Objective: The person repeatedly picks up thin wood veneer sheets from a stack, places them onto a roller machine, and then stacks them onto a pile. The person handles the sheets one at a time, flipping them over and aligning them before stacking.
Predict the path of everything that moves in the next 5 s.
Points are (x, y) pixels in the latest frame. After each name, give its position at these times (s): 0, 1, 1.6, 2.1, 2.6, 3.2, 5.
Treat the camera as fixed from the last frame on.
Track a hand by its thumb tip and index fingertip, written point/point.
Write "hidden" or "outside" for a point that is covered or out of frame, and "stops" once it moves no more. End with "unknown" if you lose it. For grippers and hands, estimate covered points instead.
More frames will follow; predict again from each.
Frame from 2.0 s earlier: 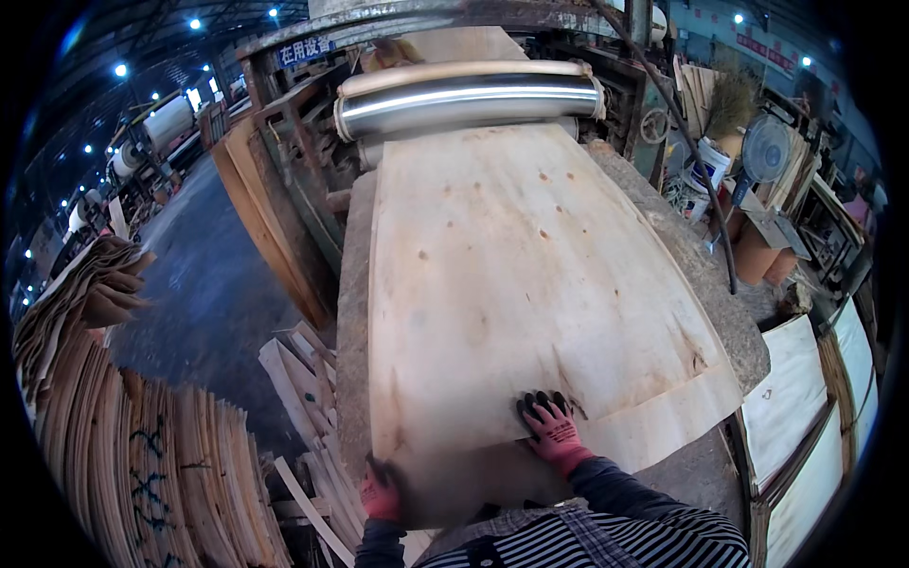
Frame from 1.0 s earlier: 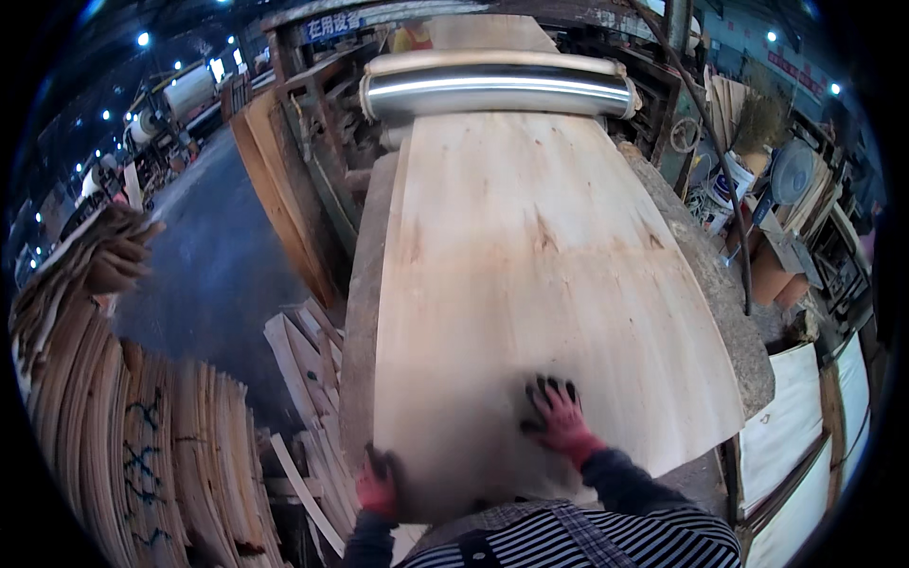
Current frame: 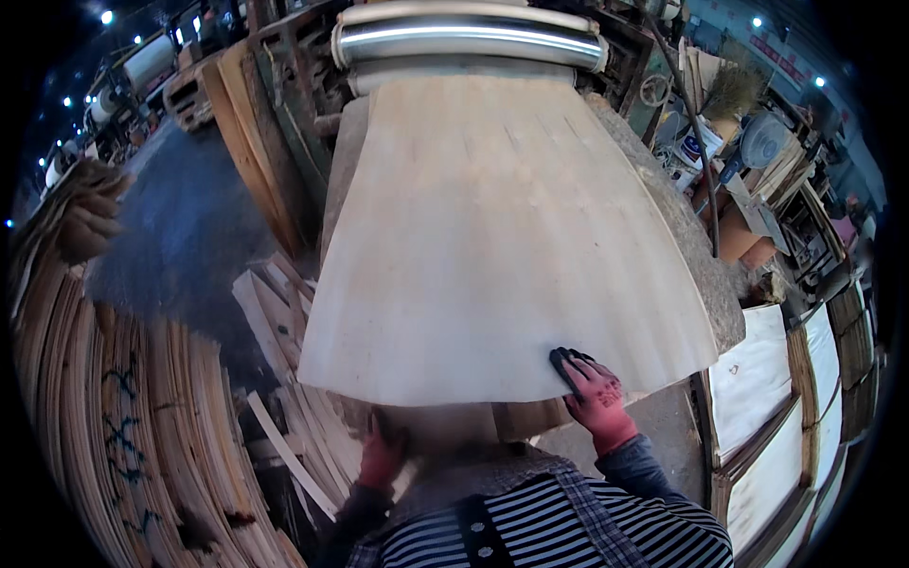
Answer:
plain pale veneer sheet: (497, 227) (505, 105) hidden hidden hidden hidden hidden
split veneer sheet: (462, 423) (515, 280) (507, 255) (505, 187) (500, 120) (500, 120) hidden
left hand: (403, 432)/(375, 408) (394, 405)/(401, 390) (351, 411)/(350, 401) (347, 325)/(349, 320) (324, 246)/(318, 247) (307, 384)/(282, 372) unknown
right hand: (568, 394)/(566, 357) (584, 415)/(589, 380) (560, 423)/(555, 392) (554, 341)/(547, 310) (530, 244)/(539, 214) (486, 395)/(485, 358) (422, 429)/(406, 397)

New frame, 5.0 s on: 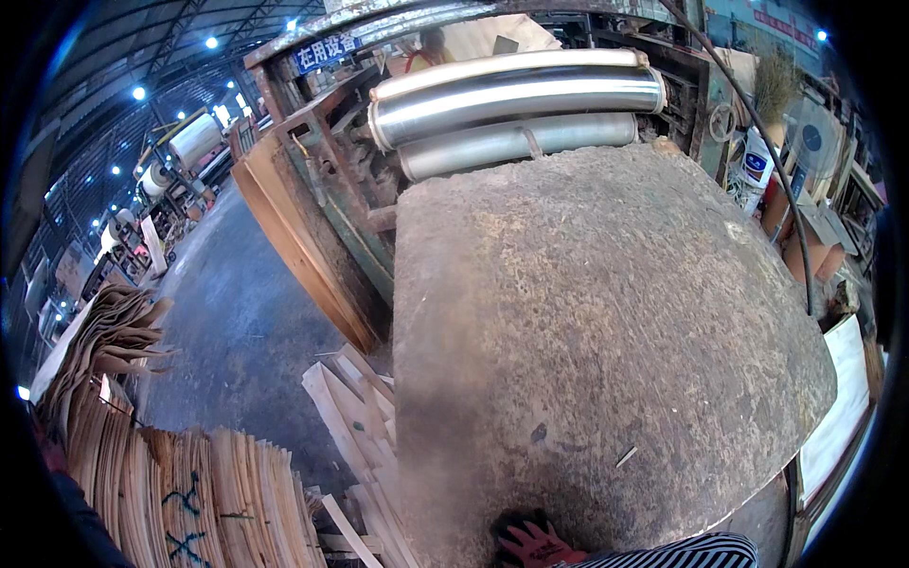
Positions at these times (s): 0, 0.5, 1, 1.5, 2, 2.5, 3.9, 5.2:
bunch of pale veneer sheets: (85, 319) (85, 319) (85, 319) (63, 356) (64, 343) (44, 401) hidden (645, 442)
right hand: (515, 556)/(501, 529) (511, 559)/(505, 529) (514, 560)/(514, 530) (523, 547)/(523, 520) (536, 535)/(531, 510) (522, 528)/(520, 500) unknown

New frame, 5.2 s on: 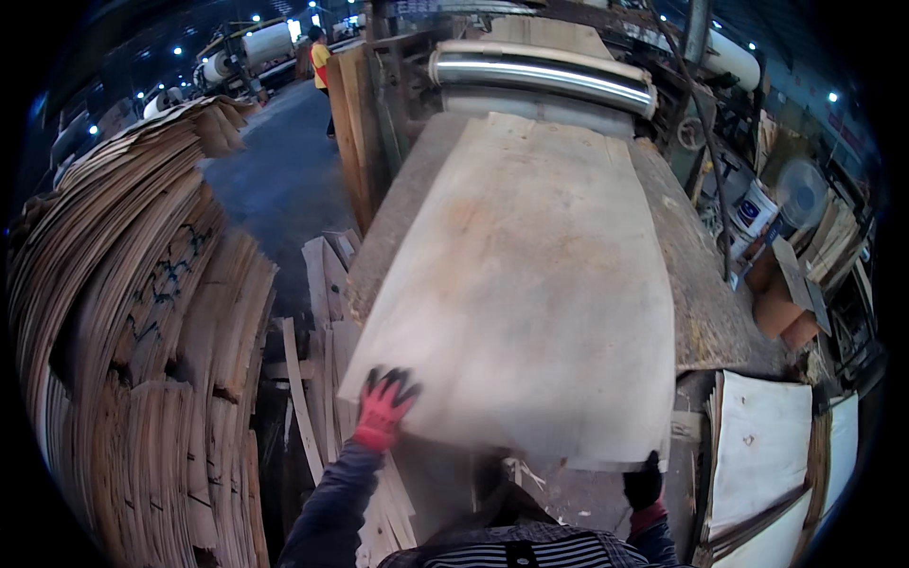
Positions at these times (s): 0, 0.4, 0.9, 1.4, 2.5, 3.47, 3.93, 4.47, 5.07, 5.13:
bunch of pale veneer sheets: (533, 270) (526, 208) (500, 184) (515, 199) (605, 215) stops
bunch of knotty brown-streaked veneer sheets: (149, 125) (149, 125) (138, 121) (150, 121) (164, 132) (477, 276) (534, 328) (546, 334) (484, 298) (483, 284)
left hand: (406, 405)/(415, 383) (406, 335)/(406, 296) (170, 139)/(162, 111) (157, 135)/(154, 135) (29, 307)/(31, 251) (315, 517)/(299, 501) (402, 507)/(384, 482) (367, 492)/(380, 477) (274, 428)/(299, 438) (280, 411)/(304, 419)
right hand: (634, 468)/(646, 454) (683, 388)/(702, 389) (412, 275)/(426, 245) (420, 284)/(429, 262) (297, 142)/(272, 158) (715, 271)/(690, 268) (681, 419)/(671, 416) (715, 410)/(704, 412) (596, 510)/(598, 503) (597, 497)/(599, 489)

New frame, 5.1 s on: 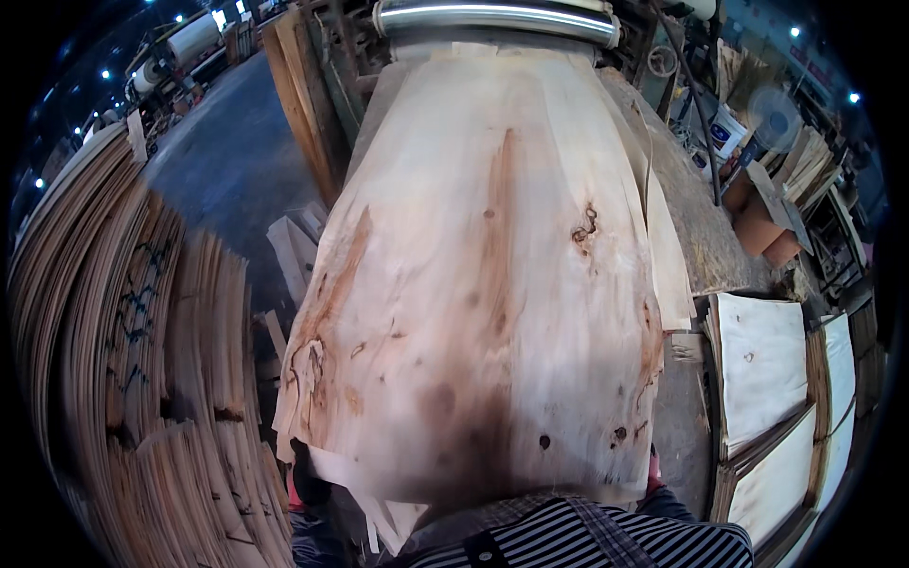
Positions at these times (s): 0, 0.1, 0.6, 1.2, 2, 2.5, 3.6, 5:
bunch of knotty brown-streaked veneer sheets: (483, 248) (479, 232) (517, 158) (507, 161) (532, 140) (542, 128) (534, 119) (550, 129)
left hand: (293, 446)/(322, 448) (293, 425)/(320, 426) (378, 335)/(380, 336) (362, 293)/(341, 288) (394, 286)/(385, 272) (398, 299)/(385, 278) (391, 287)/(383, 275) (468, 279)/(448, 247)
right hand: (631, 443)/(630, 435) (631, 430)/(629, 422) (737, 301)/(728, 297) (594, 322)/(617, 268) (624, 313)/(635, 276) (620, 313)/(635, 285) (608, 313)/(637, 272) (629, 134)/(640, 146)

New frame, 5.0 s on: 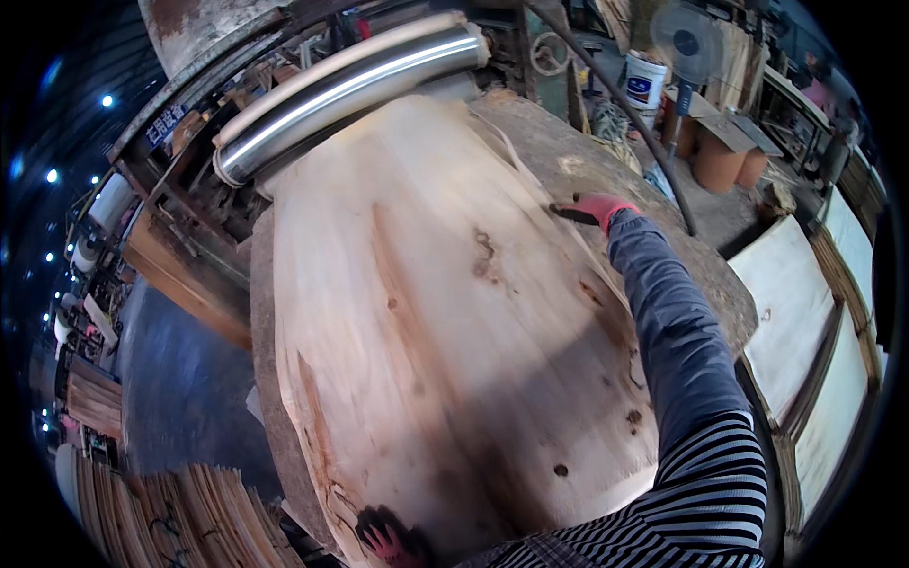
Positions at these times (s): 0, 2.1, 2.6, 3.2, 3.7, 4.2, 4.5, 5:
bunch of knotty brown-streaked veneer sheets: (433, 319) (330, 526) outside (361, 472) (401, 358) (403, 330) (401, 306) (401, 306)
narrow veneer strip: (533, 185) hidden (212, 564) (262, 446) stops
left hand: (415, 529)/(381, 509) (426, 557)/(383, 542) outside outside (447, 530)/(422, 515) (436, 532)/(412, 508) stops

